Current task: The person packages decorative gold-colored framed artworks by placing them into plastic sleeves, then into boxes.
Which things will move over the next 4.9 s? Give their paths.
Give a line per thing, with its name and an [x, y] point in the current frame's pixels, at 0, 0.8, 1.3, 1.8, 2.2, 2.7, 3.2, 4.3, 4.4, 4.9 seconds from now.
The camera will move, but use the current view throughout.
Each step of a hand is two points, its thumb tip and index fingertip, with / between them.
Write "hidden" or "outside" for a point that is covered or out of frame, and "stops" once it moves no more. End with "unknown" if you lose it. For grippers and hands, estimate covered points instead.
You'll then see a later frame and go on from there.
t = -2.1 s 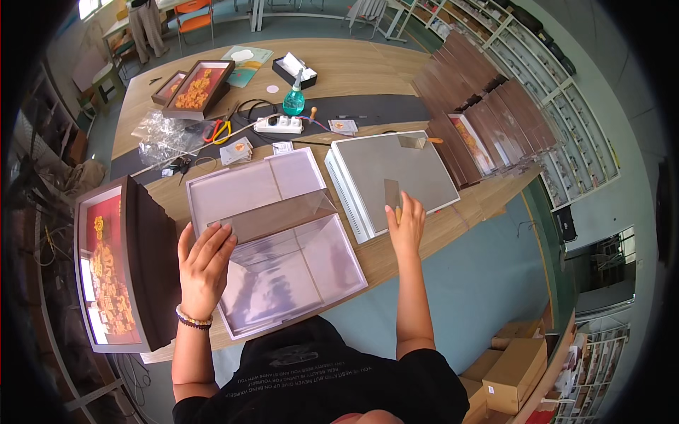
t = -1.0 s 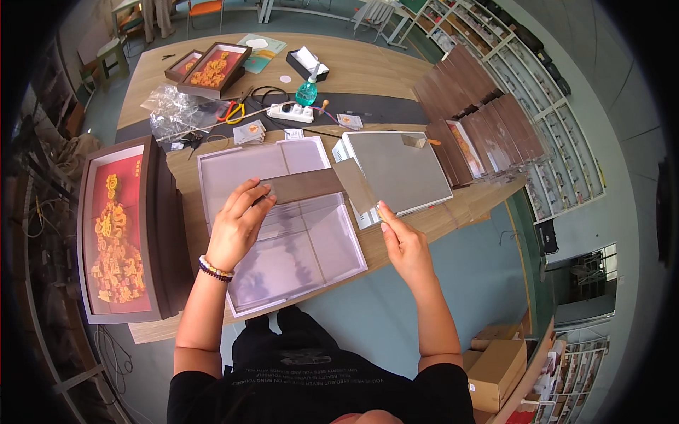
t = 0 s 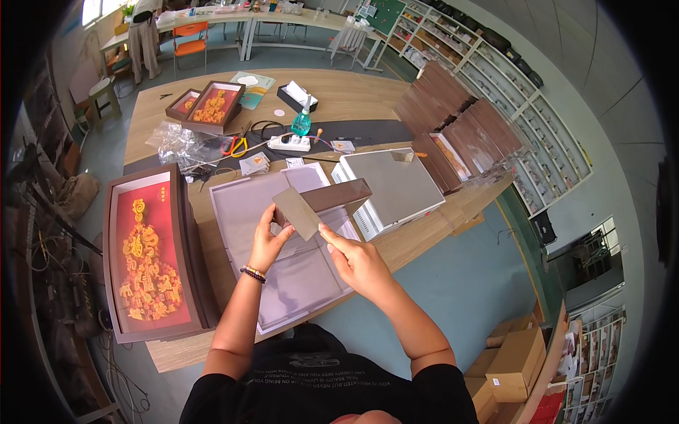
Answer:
film-wrapped brown frame with gold artwork: [327, 200] [311, 212] [316, 221] [334, 226] [386, 209] [395, 197] [391, 199] [395, 194] [394, 196] [397, 190]
metal scraper with wooden handle: [302, 218] [356, 168] [354, 162] stops
left hand: [292, 230]/[279, 204] [303, 230]/[276, 205] [302, 236]/[289, 204] [329, 226]/[284, 177] [350, 187]/[335, 189] [349, 193]/[339, 196] [361, 199]/[334, 195] [367, 222]/[356, 226] [367, 222]/[354, 226] [365, 195]/[347, 196]
right hand: [330, 251]/[322, 226] [324, 174]/[329, 170] [303, 190]/[323, 174] [364, 274]/[349, 257] [415, 209]/[402, 201] [423, 180]/[415, 183] [415, 183]/[415, 182] [436, 192]/[428, 198] [433, 192]/[427, 198] [426, 175]/[418, 177]

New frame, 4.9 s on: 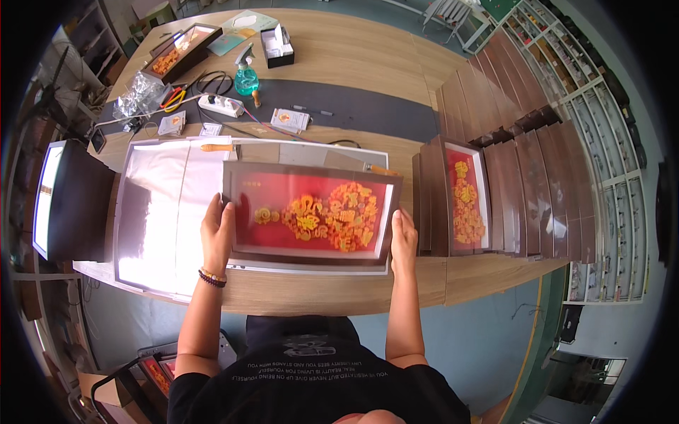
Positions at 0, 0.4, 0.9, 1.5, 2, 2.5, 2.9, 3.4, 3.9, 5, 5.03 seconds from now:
film-wrapped brown frame with gold artwork: [311, 215] [311, 217] [310, 208] [314, 198] [314, 214] [337, 242] [359, 275] [337, 189] [329, 185] [339, 184] [342, 187]
left hand: [231, 205]/[221, 195] [234, 237]/[209, 218] [200, 210]/[224, 225] [222, 201]/[224, 188] [233, 226]/[227, 203] [275, 253]/[254, 227] [303, 348]/[315, 341] [277, 198]/[278, 165] [262, 210]/[258, 165] [258, 200]/[269, 158] [262, 203]/[270, 162]
right hand: [393, 211]/[388, 206] [405, 240]/[400, 221] [396, 216]/[376, 225] [424, 209]/[405, 190] [431, 222]/[403, 210] [424, 264]/[398, 247] [434, 283]/[422, 260] [388, 221]/[394, 180] [373, 234]/[384, 189] [367, 225]/[378, 197] [367, 227]/[378, 200]

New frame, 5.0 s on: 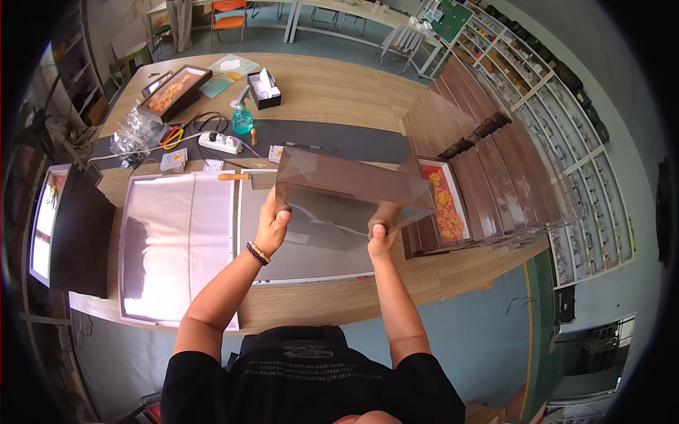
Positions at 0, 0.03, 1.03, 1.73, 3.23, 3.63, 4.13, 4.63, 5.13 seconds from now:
film-wrapped brown frame with gold artwork: [348, 196] [350, 199] [349, 190] [397, 241] [322, 270] [405, 257] [440, 254] [449, 209] [439, 198]
left hand: [288, 212]/[286, 182] [290, 215]/[286, 185] [302, 226]/[285, 216] [332, 314]/[331, 283] [306, 305]/[329, 304] [335, 362]/[336, 306] [368, 283]/[378, 281] [411, 229]/[405, 231] [415, 220]/[388, 209]
right hand: [374, 226]/[376, 207] [374, 228]/[376, 209] [372, 233]/[368, 222] [435, 260]/[415, 248] [339, 270]/[351, 227] [437, 264]/[420, 246] [433, 254]/[404, 239] [453, 245]/[442, 246] [445, 240]/[426, 252]

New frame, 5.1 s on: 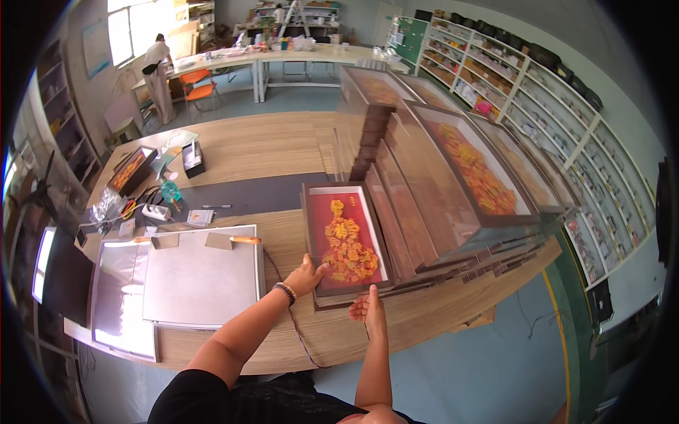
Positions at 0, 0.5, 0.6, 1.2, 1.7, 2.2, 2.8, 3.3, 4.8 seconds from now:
film-wrapped brown frame with gold artwork: [345, 237] [330, 235] stops
brown frame with gold artwork on red: [44, 264] [44, 264] [44, 264] [44, 264] [44, 264] [53, 272] [52, 271] [53, 269] [29, 253]
left hand: [328, 267]/[305, 259] [226, 333]/[234, 312] [176, 336]/[187, 321] [45, 313]/[45, 307] [39, 274]/[42, 266] [47, 261]/[53, 256] [46, 260]/[52, 256] [46, 259]/[52, 256] [24, 253]/[24, 233]
right hand: [374, 286]/[356, 303] [318, 286]/[307, 304] [259, 279]/[254, 299] [105, 277]/[107, 283] [69, 250]/[74, 241] [80, 231]/[83, 225] [76, 230]/[79, 225] [76, 230]/[79, 225] [60, 250]/[70, 247]

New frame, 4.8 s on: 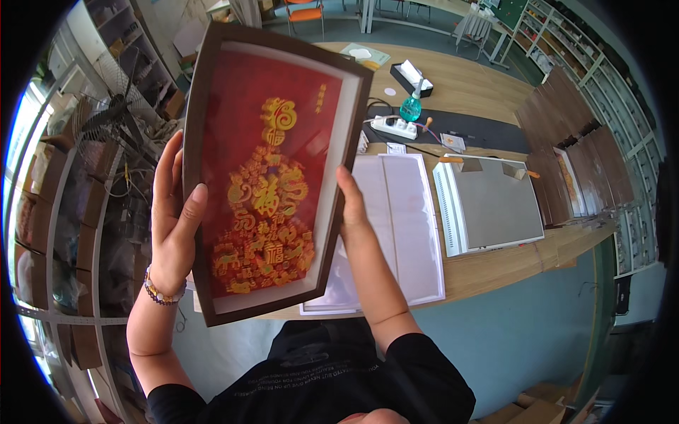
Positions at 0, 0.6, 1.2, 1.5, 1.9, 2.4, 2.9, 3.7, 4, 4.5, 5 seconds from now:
brown frame with gold artwork on red: [272, 180] [378, 213] [365, 222] [369, 231] [368, 240] [378, 248] [377, 239] [378, 233] [377, 229] [380, 217] [376, 219]
small white card with orange emblem: hidden hidden hidden [358, 149] [360, 146] [396, 210] [407, 214] [407, 214] [407, 214] hidden hidden
left hand: [205, 185]/[187, 136] [338, 274]/[332, 260] [382, 246]/[376, 220] [388, 251]/[377, 219] [387, 255]/[376, 226] [376, 276]/[373, 244] [376, 265]/[370, 238] [376, 255]/[367, 233] [376, 251]/[365, 232] [375, 236]/[375, 190] [339, 250]/[340, 215]
right hand: [338, 167]/[319, 162] [384, 231]/[382, 201] [374, 216]/[364, 195] [367, 151]/[372, 154] [368, 148]/[372, 151] [399, 213]/[384, 211] [387, 208]/[379, 195] [389, 188]/[388, 180] [390, 192]/[392, 190] [418, 215]/[408, 208] [417, 233]/[412, 206]

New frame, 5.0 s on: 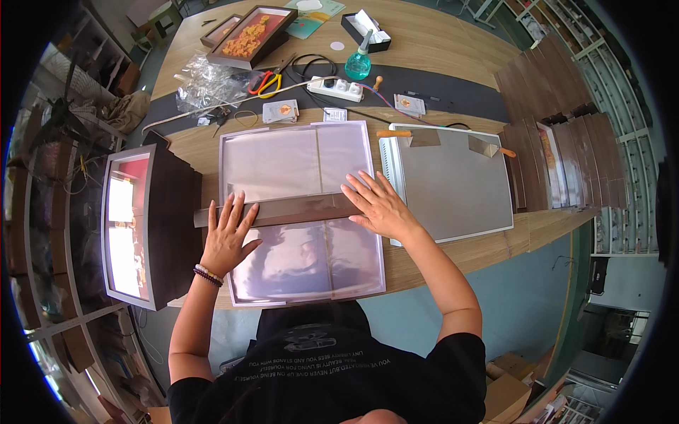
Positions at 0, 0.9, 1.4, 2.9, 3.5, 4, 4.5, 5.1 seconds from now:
clear plastic wrapping sheet: [294, 208] [298, 206] [304, 194] [297, 202] [301, 213] [300, 213] [290, 213] [295, 212]
left hand: [259, 241]/[254, 204] [302, 242]/[296, 206] [305, 235]/[300, 199] [300, 249]/[292, 210] [225, 228]/[223, 225] [221, 232]/[222, 217] [192, 234]/[194, 222] [283, 225]/[283, 203]
right hand: [349, 219]/[343, 187] [328, 292]/[345, 269] [333, 287]/[331, 258] [364, 211]/[370, 210] [368, 216]/[371, 211] [367, 217]/[371, 215] [370, 215]/[374, 215] [357, 217]/[363, 205]

